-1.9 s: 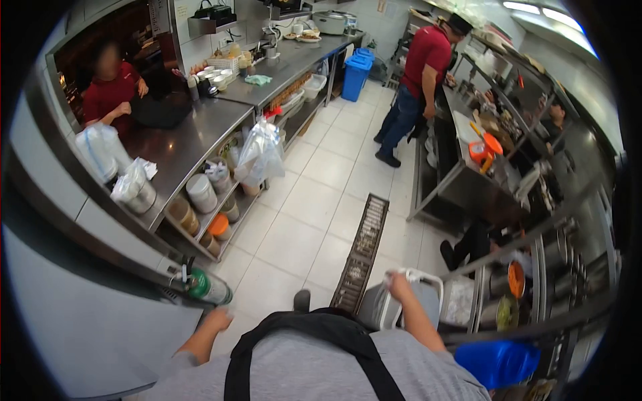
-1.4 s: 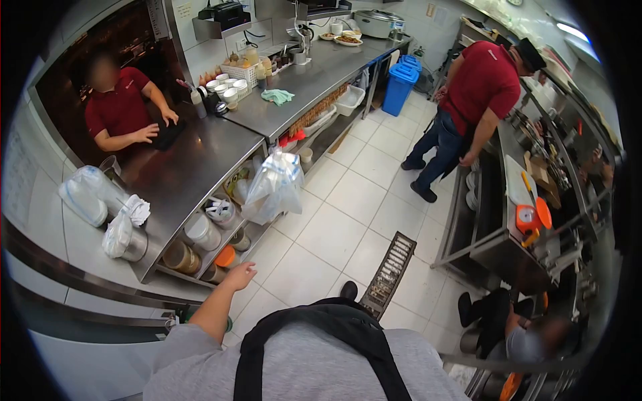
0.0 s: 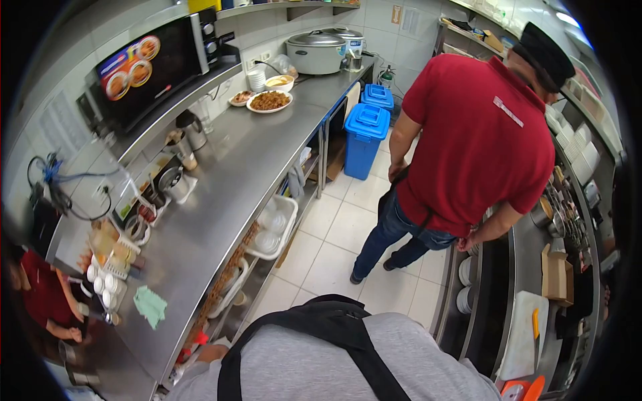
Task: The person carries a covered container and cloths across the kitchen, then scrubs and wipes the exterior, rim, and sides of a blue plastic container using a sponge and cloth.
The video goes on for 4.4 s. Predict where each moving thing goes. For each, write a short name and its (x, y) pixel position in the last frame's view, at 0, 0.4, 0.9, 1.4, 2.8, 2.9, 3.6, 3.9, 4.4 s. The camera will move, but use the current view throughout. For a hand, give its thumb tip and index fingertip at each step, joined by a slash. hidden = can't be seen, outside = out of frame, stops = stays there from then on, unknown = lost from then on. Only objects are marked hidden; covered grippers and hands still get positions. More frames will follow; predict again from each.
light green cleaning cloth: hidden hidden (352, 67) (352, 67) (358, 68) (358, 69) (406, 95) (411, 96) (412, 73)
small steel pot with white scoop: (352, 61) (352, 61) (352, 61) (352, 61) (362, 50) (363, 49) (363, 50) (369, 50) (378, 42)
small white wad: hidden (366, 204) (357, 128) hidden (362, 66) (362, 66) (400, 94) (418, 110) (409, 87)
left hand: (237, 349)/(234, 345) (278, 228)/(280, 227) (309, 139)/(309, 130) (305, 141)/(304, 135) (358, 60)/(353, 59) (358, 60)/(354, 59) (355, 60)/(352, 59) (361, 64)/(355, 58) (415, 88)/(415, 91)
right hand: (400, 326)/(402, 325) (364, 203)/(365, 201) (354, 127)/(355, 126) (367, 120)/(366, 122) (363, 65)/(364, 65) (363, 66)/(364, 65) (407, 106)/(406, 108) (417, 109)/(417, 111) (412, 86)/(411, 88)

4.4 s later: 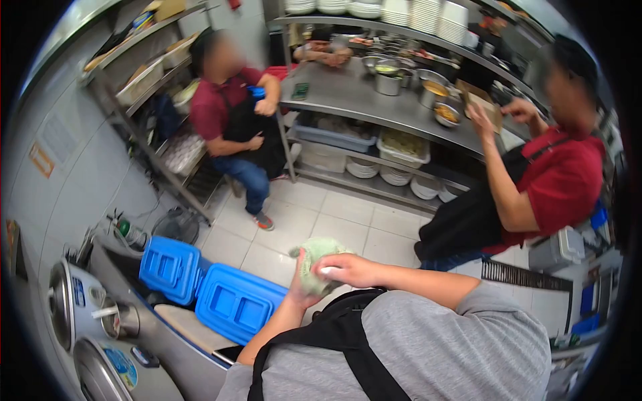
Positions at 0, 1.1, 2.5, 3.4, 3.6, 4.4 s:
light green cleaning cloth: (319, 261) (571, 334) (563, 331) (578, 309) (571, 318) (571, 314)
left hand: (306, 248)/(334, 256) (568, 338)/(577, 333) (556, 241)/(554, 232) (578, 259)/(577, 255) (577, 253)/(576, 247) (561, 249)/(559, 246)
right hand: (327, 261)/(319, 263) (574, 338)/(575, 324) (568, 329)/(564, 333) (575, 320)/(575, 320) stops

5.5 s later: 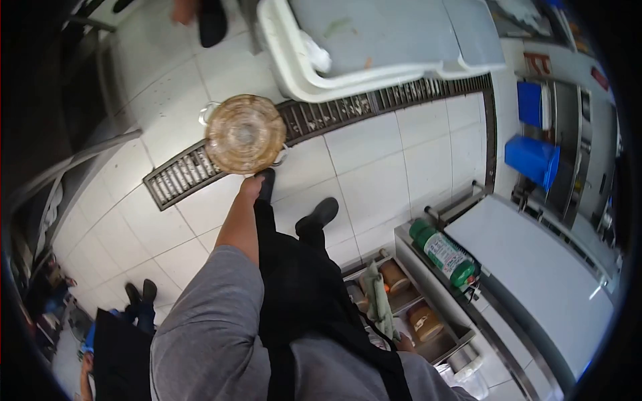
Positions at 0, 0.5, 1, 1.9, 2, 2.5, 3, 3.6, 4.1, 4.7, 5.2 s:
light green cleaning cloth: (377, 298) (390, 324) (450, 298) (529, 246) (542, 226) (551, 210) (550, 235) (545, 242) (535, 235) (517, 233) (532, 212)
metal pot with plastic-wrapped brown cover: (245, 134) (242, 132) (305, 181) (545, 161) (554, 168) (560, 191) (555, 220) (548, 228) (539, 222) (516, 219) (528, 216)
left hand: (261, 173)/(258, 177) (252, 148)/(259, 148) (291, 188)/(272, 190) (554, 152)/(546, 142) (562, 158)/(555, 150) (569, 181)/(563, 177) (560, 209)/(556, 206) (551, 220)/(547, 218) (542, 220)/(538, 215) (516, 221)/(514, 213) (548, 225)/(546, 225)
right hand: (393, 336)/(393, 330) (399, 336)/(398, 332) (402, 325)/(401, 320) (542, 227)/(534, 225) (555, 212)/(545, 209) (557, 205)/(551, 207) (553, 235)/(547, 237) (548, 240)/(544, 241) (538, 231)/(536, 229) (518, 227)/(517, 225) (529, 217)/(529, 209)

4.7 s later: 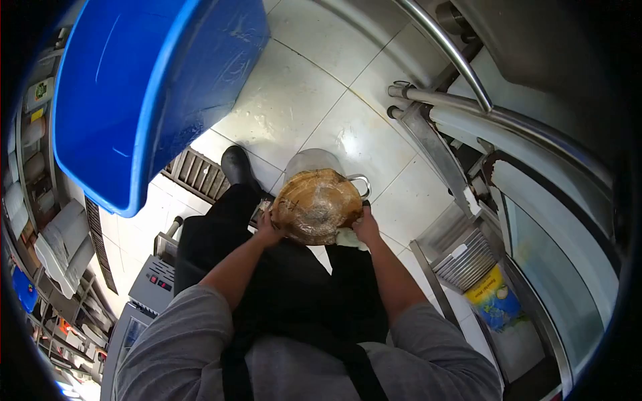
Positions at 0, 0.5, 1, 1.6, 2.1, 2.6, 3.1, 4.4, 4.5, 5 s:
light green cleaning cloth: (349, 239) (370, 151) (339, 138) (256, 109) (131, 86) (158, 80) hidden (163, 133) (181, 63) (221, 114)
metal pot with plastic-wrapped brown cover: (317, 207) (304, 202) hidden hidden hidden hidden hidden hidden hidden hidden
open blue plastic bin: (150, 90) (150, 90) (150, 90) (150, 90) (150, 90) (150, 90) (150, 90) (139, 63) stops
left hand: (285, 228)/(276, 208) (288, 277)/(301, 264) (285, 180)/(276, 148) (294, 192)/(295, 145) (136, 105)/(141, 71) (170, 110)/(156, 76) unknown
right hand: (354, 217)/(360, 207) (331, 192)/(327, 162) (325, 183)/(325, 170) (257, 137)/(256, 128) unknown

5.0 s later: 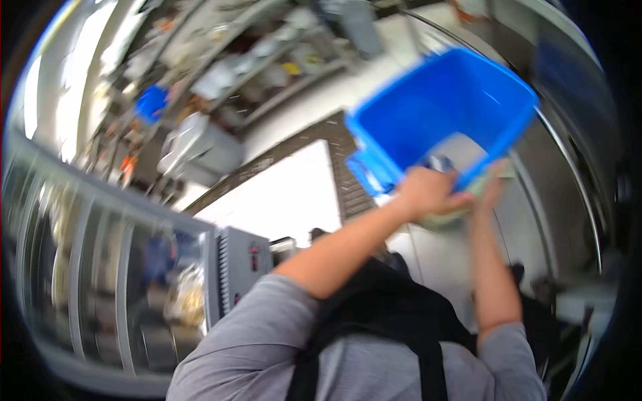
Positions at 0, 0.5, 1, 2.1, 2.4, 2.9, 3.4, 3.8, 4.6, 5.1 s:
light green cleaning cloth: (469, 198) (479, 242) (502, 271) (559, 322) (559, 331) (550, 335) (466, 209) (523, 136) (458, 207) (490, 184)
open blue plastic bin: (441, 125) (444, 139) (444, 139) (444, 139) (444, 139) (444, 139) (444, 139) (444, 136) (439, 137) (433, 138)
left hand: (466, 198)/(444, 182) (344, 324)/(344, 303) (359, 311)/(356, 306) (464, 375)/(479, 369) (471, 366)/(477, 362) (451, 393)/(455, 390) (474, 148)/(474, 144) (513, 155)/(513, 130) (505, 147)/(498, 125) (508, 153)/(499, 125)
right hand: (479, 175)/(475, 169) (504, 194)/(494, 192) (519, 237)/(512, 241) (597, 287)/(585, 283) (599, 298)/(589, 291) (589, 297)/(579, 293) (460, 211)/(466, 200) (524, 124)/(517, 126) (453, 199)/(457, 195) (493, 174)/(487, 175)

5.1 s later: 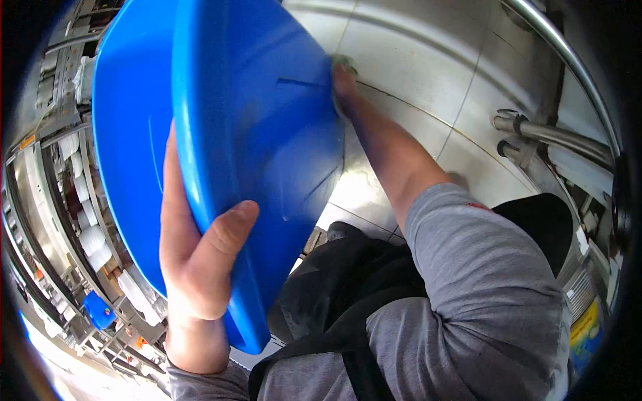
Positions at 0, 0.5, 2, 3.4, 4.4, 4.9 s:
light green cleaning cloth: (343, 75) (356, 110) (344, 137) (302, 262) (339, 188) (265, 311)
open blue plastic bin: (211, 155) (214, 154) (217, 171) (224, 162) (229, 177) (222, 135)
left hand: (248, 201)/(192, 119) (254, 222)/(187, 139) (202, 155)/(219, 113) (197, 150)/(226, 106) (193, 148)/(197, 107) (172, 116)/(155, 74)
right hand: (334, 63)/(331, 67) (346, 94)/(343, 96) (335, 116)/(328, 121) (288, 320)/(313, 311) (335, 153)/(320, 162) (271, 317)/(271, 290)

